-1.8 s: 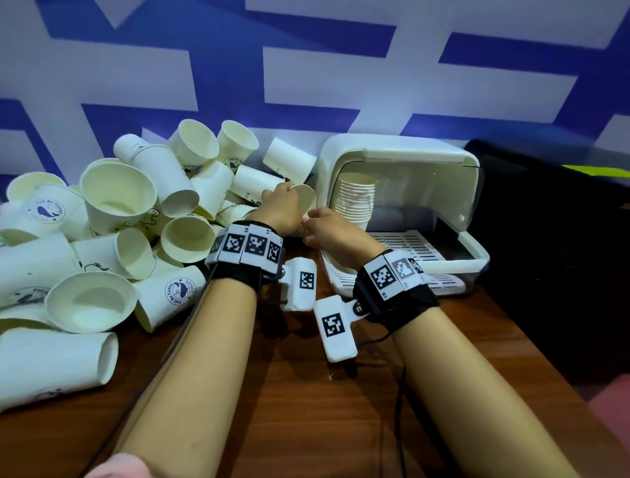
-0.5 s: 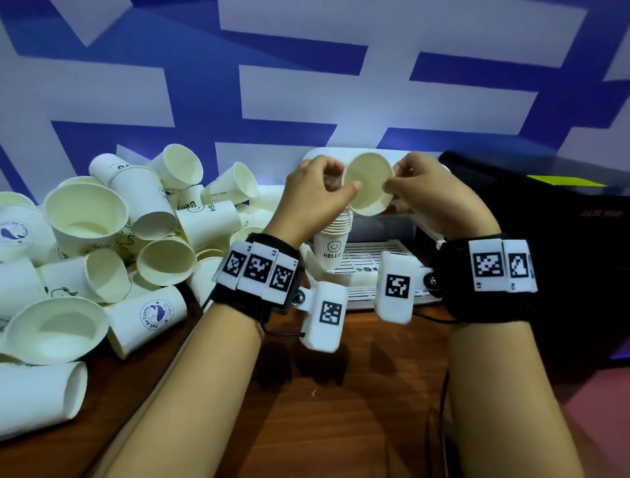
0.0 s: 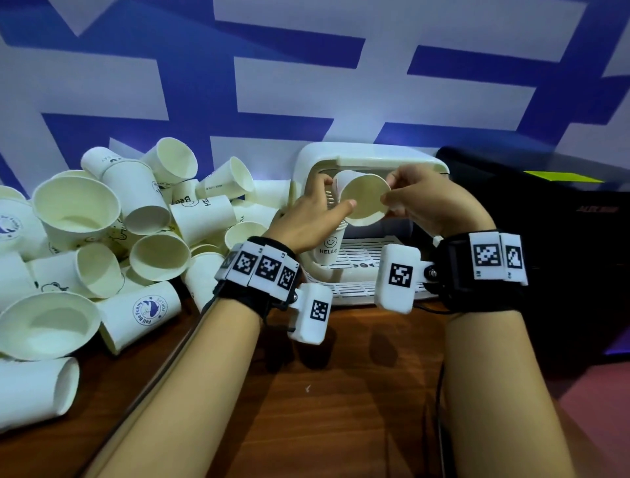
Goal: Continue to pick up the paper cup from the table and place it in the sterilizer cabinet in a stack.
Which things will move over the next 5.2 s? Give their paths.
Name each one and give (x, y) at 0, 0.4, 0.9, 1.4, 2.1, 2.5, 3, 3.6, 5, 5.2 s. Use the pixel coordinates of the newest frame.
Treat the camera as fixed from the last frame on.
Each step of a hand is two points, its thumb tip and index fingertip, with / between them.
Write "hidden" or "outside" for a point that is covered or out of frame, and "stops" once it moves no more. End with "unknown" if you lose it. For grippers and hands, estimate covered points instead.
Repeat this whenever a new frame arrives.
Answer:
white paper cup: (361, 196) (368, 196) (368, 183) (362, 177) (349, 185) (342, 193) (344, 194) (339, 201) (330, 188) (331, 186)
stack of nested paper cups: (329, 241) (330, 238) (332, 233) (335, 231) (331, 230) (330, 230) (332, 232) (331, 235) (327, 232) (316, 222)
left hand: (354, 200)/(334, 185) (356, 193)/(342, 189) (360, 168)/(337, 183) (352, 163)/(332, 184) (330, 169)/(322, 193) (325, 178)/(316, 193) (331, 181)/(329, 202) (326, 187)/(326, 206) (340, 203)/(339, 215) (315, 192)/(313, 211)
right hand: (383, 201)/(384, 191) (389, 202)/(393, 192) (385, 180)/(383, 178) (380, 175)/(372, 185) (364, 176)/(357, 188) (359, 181)/(353, 194) (361, 189)/(353, 202) (353, 201)/(353, 201) (343, 213)/(342, 216) (352, 199)/(348, 201)

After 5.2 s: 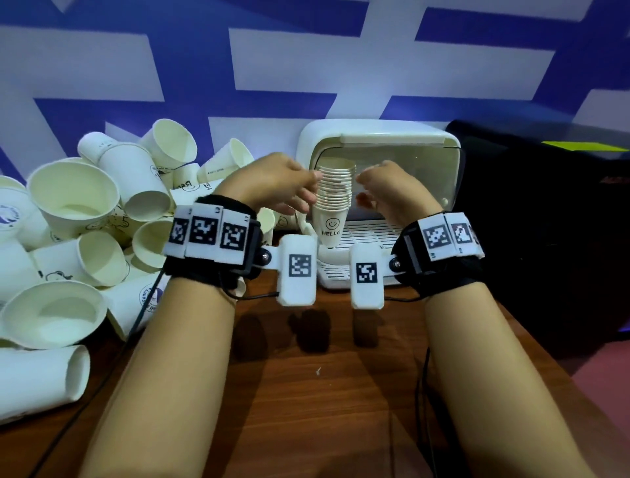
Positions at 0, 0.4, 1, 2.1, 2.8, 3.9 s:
paper cup with percent sign: hidden hidden hidden (328, 158) (381, 189) (374, 213)
left hand: (320, 171)/(318, 191) (283, 223)/(274, 223) (265, 242)/(270, 226) (297, 157)/(303, 139) (368, 198)/(364, 183) (386, 192)/(375, 205)
right hand: (359, 178)/(354, 180) (312, 183)/(305, 184) (262, 240)/(269, 241) (325, 145)/(349, 140) (373, 195)/(384, 168) (379, 205)/(381, 208)

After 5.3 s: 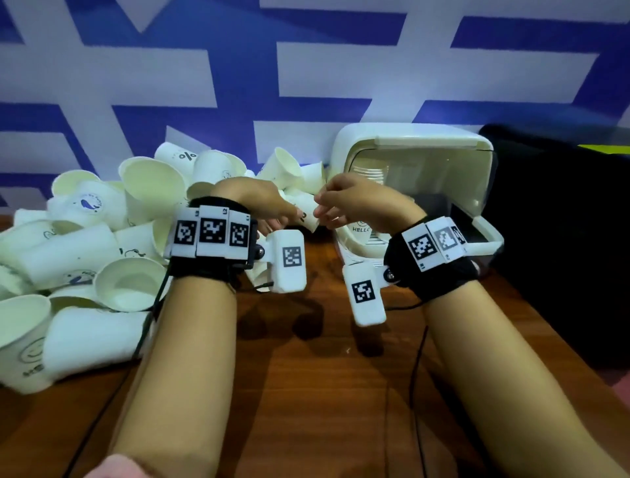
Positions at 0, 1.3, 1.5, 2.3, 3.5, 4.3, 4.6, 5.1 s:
HELLO smiley paper cup: hidden (316, 226) (341, 204) (425, 177) (410, 199) (408, 201) (407, 207) (401, 217)
left hand: (302, 212)/(286, 225) (319, 195)/(306, 203) (342, 193)/(331, 180) (414, 173)/(417, 160) (418, 194)/(402, 177) (411, 191)/(410, 181) (411, 184)/(420, 184) (405, 176)/(403, 195)
right hand: (315, 197)/(319, 207) (303, 207)/(311, 222) (331, 179)/(329, 195) (442, 185)/(432, 172) (430, 184)/(425, 173) (422, 181)/(419, 178) (420, 180)/(418, 181) (408, 194)/(407, 203)

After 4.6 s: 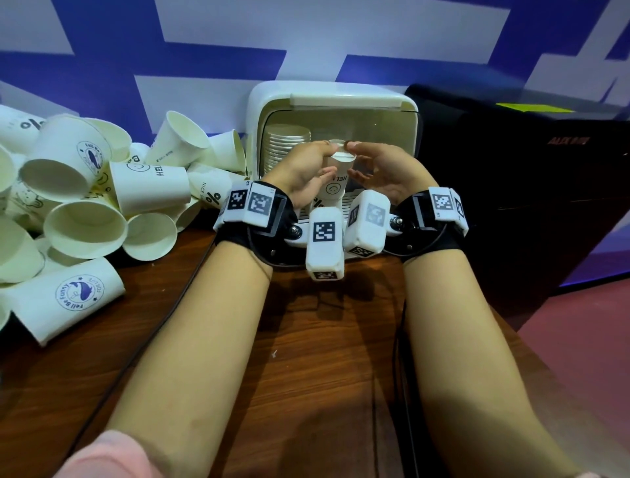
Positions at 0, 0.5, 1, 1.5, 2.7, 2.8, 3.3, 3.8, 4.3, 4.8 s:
HELLO smiley paper cup: (335, 178) (330, 190) (328, 190) (319, 194) stops
paper cup with blue whale logo: (64, 159) (64, 159) (64, 159) (64, 159) (67, 163) (70, 167) (69, 169) (75, 164) (94, 146) (85, 109)
left hand: (336, 151)/(345, 151) (329, 142)/(330, 165) (332, 138)/(333, 167) (315, 124)/(322, 153) (36, 94)/(41, 113) (44, 101)/(49, 122) (55, 110)/(65, 140) (60, 97)/(71, 118) (42, 108)/(75, 97) (40, 89)/(53, 57)
right hand: (346, 147)/(344, 148) (334, 163)/(333, 174) (327, 165)/(328, 177) (314, 135)/(316, 144) (76, 119)/(108, 144) (79, 122)/(107, 146) (68, 121)/(94, 155) (77, 106)/(97, 146) (78, 117)/(74, 118) (88, 108)/(93, 88)

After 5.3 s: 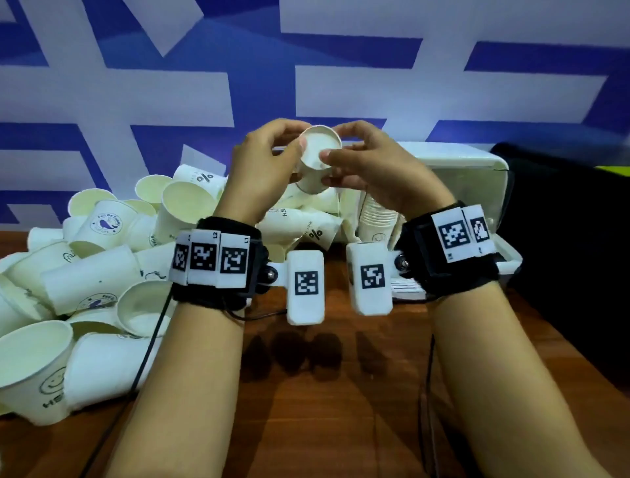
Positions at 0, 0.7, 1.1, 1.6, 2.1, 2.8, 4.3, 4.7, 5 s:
paper cup with blue whale logo: (317, 159) (445, 172) (449, 185) (439, 198) (434, 201) (422, 214) (407, 234) stops
left hand: (301, 135)/(310, 126) (439, 152)/(439, 144) (448, 161)/(448, 155) (438, 194)/(436, 177) (430, 204)/(435, 174) (428, 218)/(421, 197) (333, 169)/(339, 174) (234, 164)/(242, 164) (182, 168)/(172, 160)
right hand: (320, 154)/(327, 139) (437, 184)/(442, 156) (448, 196)/(448, 167) (433, 212)/(447, 182) (428, 203)/(440, 187) (423, 216)/(426, 207) (364, 185)/(355, 188) (262, 169)/(260, 169) (206, 179)/(217, 182)

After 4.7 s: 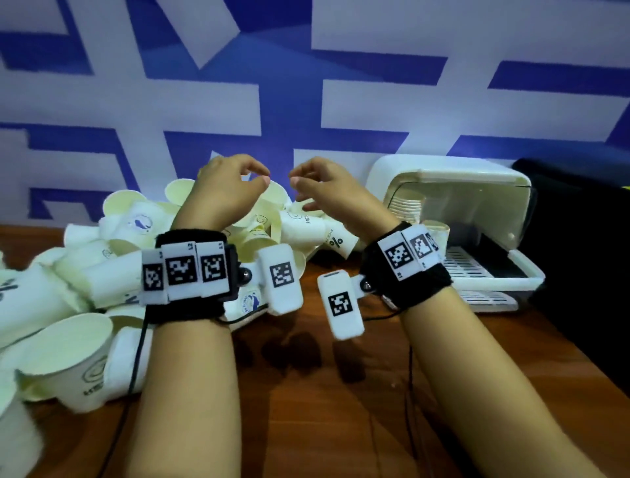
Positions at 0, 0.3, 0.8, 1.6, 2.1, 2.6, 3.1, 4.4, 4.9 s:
HELLO smiley paper cup: (213, 218) (205, 219) (192, 221) (317, 186) (417, 200) (463, 204) (454, 211) (439, 224) (440, 224)
left hand: (268, 172)/(274, 173) (217, 174)/(206, 166) (226, 193)/(216, 204) (303, 149)/(308, 163) (412, 187)/(399, 157) (455, 206)/(456, 179) (445, 205)/(452, 184) (452, 227)/(441, 207) (445, 242)/(441, 209)
right hand: (292, 178)/(290, 178) (238, 185)/(247, 189) (234, 187)/(241, 209) (334, 166)/(330, 184) (425, 214)/(427, 167) (467, 217)/(475, 174) (456, 227)/(470, 188) (442, 222)/(449, 198) (443, 229)/(453, 202)

